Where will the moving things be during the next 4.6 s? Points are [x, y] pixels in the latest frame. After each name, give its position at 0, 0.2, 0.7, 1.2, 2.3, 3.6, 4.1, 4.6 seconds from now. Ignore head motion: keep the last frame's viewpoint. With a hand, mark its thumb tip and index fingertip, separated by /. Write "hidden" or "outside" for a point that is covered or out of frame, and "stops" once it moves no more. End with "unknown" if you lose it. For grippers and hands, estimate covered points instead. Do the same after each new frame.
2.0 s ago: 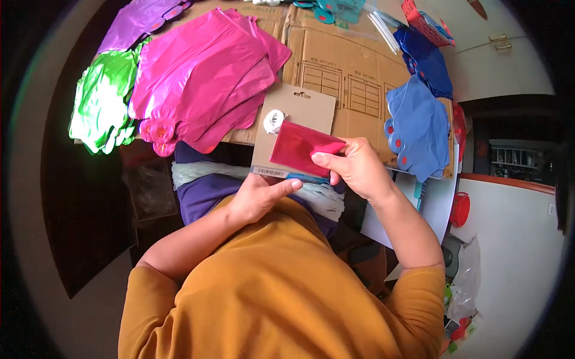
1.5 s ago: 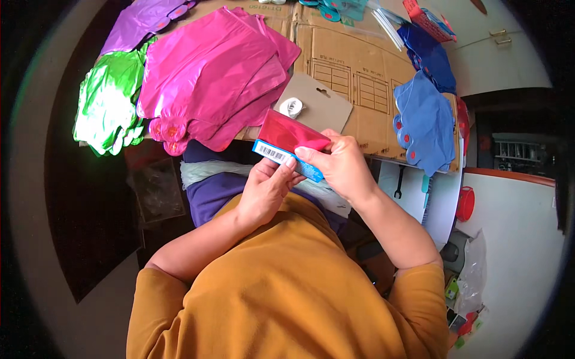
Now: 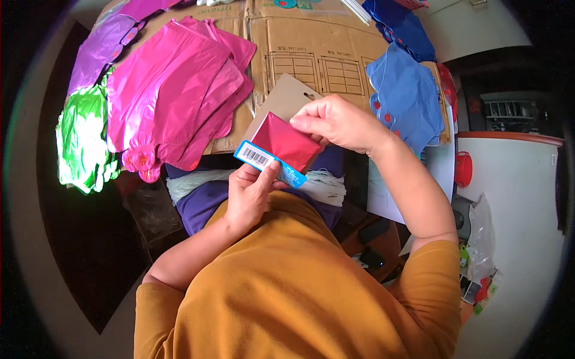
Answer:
folded pink foil balloon: [286, 144] [283, 141] [279, 144] [276, 140] [254, 100] [292, 153] [335, 187] [319, 158]
cardboard backing card with blue barcode flap: [281, 131] [283, 130] [289, 129] [287, 128] [261, 82] [296, 134] [322, 175] [307, 148]
clear plastic packaging bag: hidden hidden hidden hidden outside hidden [303, 103] [295, 95]
left hand: [272, 164]/[276, 164] [275, 160]/[279, 162] [276, 156]/[283, 158] [279, 154]/[282, 148] [242, 117]/[252, 123] [287, 175]/[286, 172] [285, 103]/[283, 89] [274, 94]/[274, 88]
right hand: [292, 132]/[291, 132] [291, 138]/[295, 125] [295, 141]/[262, 129] [289, 146]/[263, 123] [312, 21]/[314, 3] [299, 170]/[293, 164] [351, 190]/[344, 188] [336, 160]/[332, 163]

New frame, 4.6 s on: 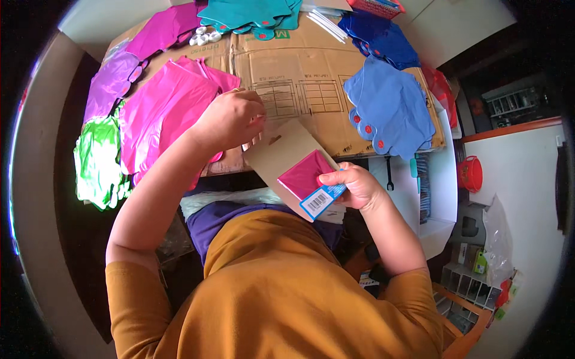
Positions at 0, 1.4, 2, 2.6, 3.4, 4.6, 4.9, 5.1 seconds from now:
folded pink foil balloon: [305, 175] [310, 153] [299, 173] [285, 183] [283, 195] [287, 178] [281, 167] [276, 167]
cardboard backing card with blue barcode flap: [295, 167] [302, 149] [297, 163] [284, 173] [282, 185] [282, 169] [279, 158] [274, 159]
clear plastic packaging bag: [279, 119] [280, 107] [288, 117] [281, 123] [281, 132] [268, 142] [275, 147] [272, 153]
left hand: [260, 120]/[260, 115] [257, 121]/[252, 117] [256, 146]/[260, 139] [247, 154]/[248, 147] [248, 153]/[255, 140] [276, 174]/[281, 161] [237, 197]/[235, 191] [265, 188]/[267, 187]
right hand: [321, 175]/[319, 178] [326, 158]/[323, 161] [311, 181]/[309, 184] [297, 189]/[294, 197] [294, 201]/[293, 211] [285, 185]/[287, 174] [290, 175]/[289, 167] [285, 173]/[287, 169]

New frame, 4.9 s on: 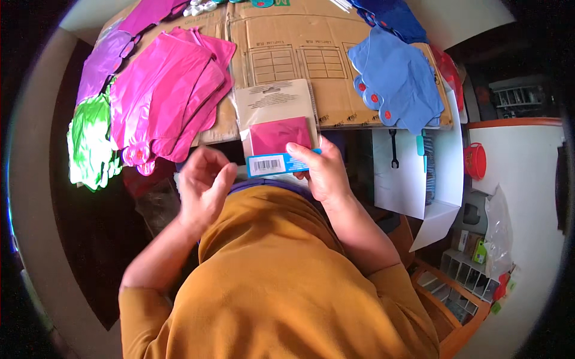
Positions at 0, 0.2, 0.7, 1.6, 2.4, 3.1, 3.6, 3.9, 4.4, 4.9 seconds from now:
folded pink foil balloon: [279, 136] [274, 136] [281, 125] [281, 115] [281, 124] [276, 113] [274, 120] [272, 117] [273, 123] [271, 116]
cardboard backing card with blue barcode flap: [278, 127] [272, 127] [279, 118] [277, 109] [280, 113] [274, 105] stops
left hand: [231, 168]/[229, 162] [261, 158]/[264, 157] [254, 136]/[270, 137] [272, 146]/[285, 141] [260, 148]/[269, 148] [252, 142]/[265, 150] [248, 146]/[263, 148] [249, 145]/[263, 148] [250, 147]/[263, 151] [248, 145]/[259, 151]
right hand: [289, 144]/[289, 137] [284, 142]/[287, 139] [298, 164]/[293, 146] [300, 150]/[293, 131] [304, 142]/[302, 143] [304, 131]/[298, 143] [303, 137]/[295, 142] [303, 132]/[294, 141] [299, 143]/[294, 143] [298, 139]/[291, 143]

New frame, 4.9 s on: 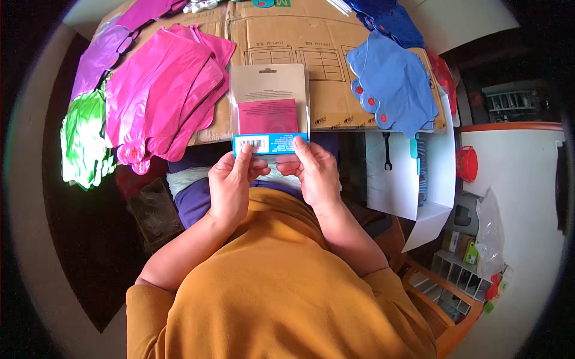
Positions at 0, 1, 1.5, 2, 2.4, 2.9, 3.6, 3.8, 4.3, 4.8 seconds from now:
folded pink foil balloon: [268, 117] [276, 113] [278, 112] [279, 105] [283, 106] [286, 107] [289, 108] [288, 104] [281, 103] [288, 105]
cardboard backing card with blue barcode flap: [269, 109] [275, 102] [271, 102] [279, 96] [281, 96] [280, 96] [282, 100] [282, 97] stops
clear plastic packaging bag: [269, 110] [275, 105] [272, 106] [279, 100] stops
left hand: [244, 146]/[254, 152] [258, 146]/[248, 187] [277, 108]/[274, 91] [258, 66]/[255, 45] [272, 98]/[277, 88] [282, 101]/[285, 87] [282, 144]/[285, 102] [279, 142]/[280, 108] [269, 148]/[273, 131] [286, 102]/[289, 85]
right hand: [295, 140]/[287, 144] [289, 145]/[285, 146] [283, 145]/[280, 143] [293, 136]/[289, 138] [292, 137]/[286, 138] [292, 135]/[285, 139] [296, 144]/[289, 145] [301, 138]/[294, 144] [302, 136]/[293, 145] [295, 136]/[288, 146]

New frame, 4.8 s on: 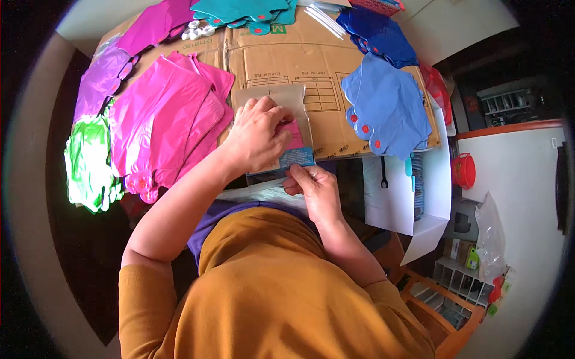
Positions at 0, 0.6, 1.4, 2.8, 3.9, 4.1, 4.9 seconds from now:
folded pink foil balloon: [286, 136] [275, 137] [255, 158] [275, 128] stops
cardboard backing card with blue barcode flap: [276, 127] [274, 128] [254, 145] [272, 123] stops
clear plastic packaging bag: [277, 134] [275, 135] [254, 151] [272, 130] stops
thin translucent straw: hidden hidden hidden hidden [329, 22] [341, 162] [297, 151]
left hand: [284, 133]/[286, 115] [224, 116]/[228, 104] [221, 143]/[229, 145] [275, 170]/[291, 147] [272, 168]/[275, 156] [271, 162]/[276, 154] [272, 168]/[278, 154]
right hand: [294, 165]/[287, 174] [303, 164]/[293, 172] [279, 187]/[270, 192] [295, 169]/[290, 179] [345, 55]/[344, 57] [354, 168]/[354, 163] [312, 181]/[314, 170]

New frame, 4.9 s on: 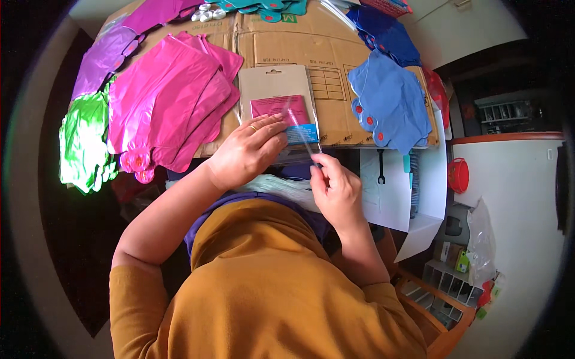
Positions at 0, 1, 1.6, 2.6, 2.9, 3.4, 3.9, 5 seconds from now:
thin translucent straw: [302, 136] [310, 123] [306, 100] stops
left hand: [275, 152]/[282, 138] [273, 149]/[282, 138] [277, 149]/[285, 136] [266, 145]/[286, 134] stops
right hand: [314, 168]/[318, 157] [306, 163]/[309, 150] [316, 143]/[314, 128] [319, 152]/[324, 142] [322, 146]/[326, 142] [319, 158]/[321, 156] [318, 155]/[325, 147] [303, 199]/[305, 197]

